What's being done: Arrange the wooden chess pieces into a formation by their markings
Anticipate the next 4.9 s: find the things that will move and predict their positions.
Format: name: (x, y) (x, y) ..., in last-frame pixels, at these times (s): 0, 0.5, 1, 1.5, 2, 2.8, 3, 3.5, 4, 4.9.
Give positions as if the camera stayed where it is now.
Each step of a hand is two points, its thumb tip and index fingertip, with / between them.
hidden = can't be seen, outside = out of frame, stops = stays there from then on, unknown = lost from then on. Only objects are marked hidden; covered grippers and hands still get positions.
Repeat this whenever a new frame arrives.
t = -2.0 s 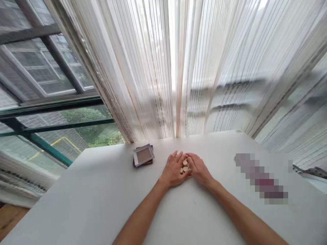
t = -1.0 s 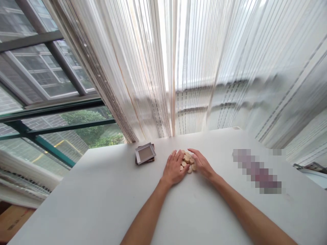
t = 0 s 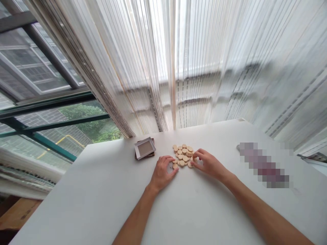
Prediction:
left hand: (177, 168)/(176, 160) (176, 168)/(177, 163) (175, 167)/(176, 163) (170, 162)/(171, 158) (184, 172)/(184, 167) (182, 168)/(182, 164) (180, 166)/(179, 163) (173, 167)/(174, 166) (175, 177)/(173, 165) (170, 162)/(171, 159)
right hand: (193, 162)/(195, 161) (201, 151)/(201, 151) (201, 153)/(199, 151) (192, 156)/(190, 154) (188, 160)/(187, 159) (202, 148)/(201, 147) (198, 150)/(196, 149) (189, 162)/(183, 155) (192, 157)/(187, 148) (186, 158)/(185, 158)

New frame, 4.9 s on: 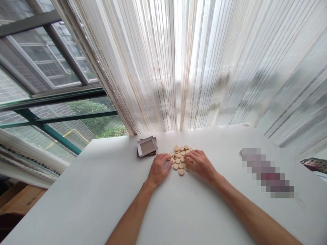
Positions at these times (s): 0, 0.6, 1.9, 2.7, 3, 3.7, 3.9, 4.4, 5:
pile of round wooden chess pieces: (180, 159) (185, 159) (182, 160) (186, 159) (188, 159) (186, 159) (182, 158) stops
left hand: (171, 162)/(173, 158) (180, 171)/(181, 156) (178, 160)/(177, 151) (173, 153)/(174, 148) (183, 150)/(183, 145) (179, 153)/(177, 146) (180, 163)/(178, 150) (183, 170)/(181, 148) (183, 169)/(180, 149)
right hand: (187, 158)/(186, 159) (194, 156)/(192, 148) (187, 154)/(184, 147) (201, 148)/(198, 147) (199, 150)/(196, 144) (194, 157)/(192, 145) (189, 166)/(186, 150) (187, 165)/(184, 148) (188, 170)/(186, 147)

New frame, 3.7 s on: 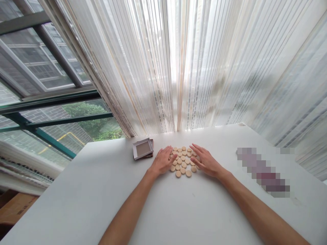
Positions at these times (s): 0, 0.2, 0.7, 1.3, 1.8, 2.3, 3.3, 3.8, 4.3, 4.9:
pile of round wooden chess pieces: (183, 161) (180, 161) (179, 159) (180, 160) (181, 158) (181, 154) (180, 153) stops
left hand: (176, 156)/(175, 148) (177, 166)/(175, 152) (181, 173)/(178, 150) (181, 172)/(177, 151) (183, 176)/(178, 153) (181, 164)/(178, 146) (164, 162)/(165, 161) (171, 173)/(171, 164) (172, 174)/(172, 160) (195, 184)/(195, 165)
right hand: (191, 159)/(189, 147) (187, 169)/(183, 152) (185, 168)/(182, 150) (186, 173)/(183, 149) (190, 153)/(187, 145) (187, 166)/(184, 145) (197, 161)/(196, 153) (200, 158)/(199, 154) (200, 157)/(197, 155) (203, 156)/(200, 154)

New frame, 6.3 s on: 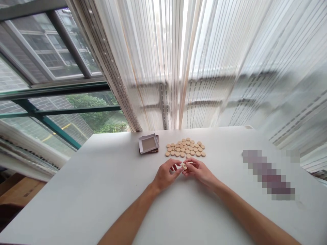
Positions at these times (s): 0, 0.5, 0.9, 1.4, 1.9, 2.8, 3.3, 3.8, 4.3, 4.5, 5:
round wooden chess piece: (184, 165) (182, 183) hidden hidden hidden hidden (169, 169) (169, 172) stops
left hand: (182, 169)/(182, 164) (182, 170)/(183, 171) (168, 158)/(170, 158) (173, 162)/(174, 162) (182, 164)/(183, 154) (162, 160)/(164, 162) (161, 159)/(162, 162) (161, 160)/(162, 163) (168, 177)/(173, 173) (169, 176)/(172, 172) (171, 178)/(171, 172)
right hand: (186, 163)/(184, 164) (185, 164)/(183, 165) (175, 209)/(169, 204) (189, 169)/(183, 166) (194, 163)/(192, 163) (178, 179)/(175, 178) (173, 173)/(169, 172) (175, 179)/(168, 174) (187, 159)/(183, 159) (185, 161)/(182, 160) (185, 162)/(182, 161)

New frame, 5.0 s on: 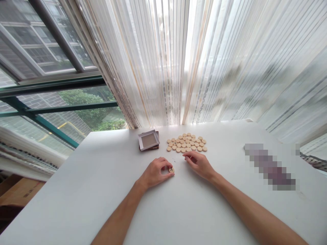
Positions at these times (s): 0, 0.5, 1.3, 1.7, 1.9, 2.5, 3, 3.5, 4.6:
left hand: (173, 174)/(173, 168) (173, 174)/(174, 169) (173, 175)/(174, 168) (173, 175)/(174, 168) (173, 173)/(173, 169) (172, 173)/(173, 169) (170, 162)/(171, 160) (175, 142)/(175, 142) (176, 144)/(174, 142)
right hand: (187, 157)/(184, 157) (186, 158)/(183, 157) (186, 158)/(183, 157) (186, 158)/(183, 157) (186, 158)/(183, 158) (186, 158)/(183, 158) (189, 155)/(185, 153) (209, 140)/(206, 139) (210, 139)/(206, 138)

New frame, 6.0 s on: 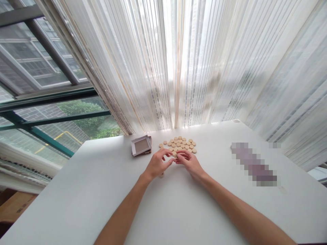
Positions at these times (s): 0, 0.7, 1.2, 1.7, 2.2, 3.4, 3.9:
round wooden chess piece: (174, 154) (174, 152) (174, 157) (169, 159) stops
left hand: (174, 159)/(174, 154) (171, 154)/(174, 155) (167, 156)/(169, 156) (169, 161)/(170, 158) stops
right hand: (178, 154)/(176, 153) (177, 151)/(175, 149) (174, 159)/(172, 155) (172, 162)/(169, 159) stops

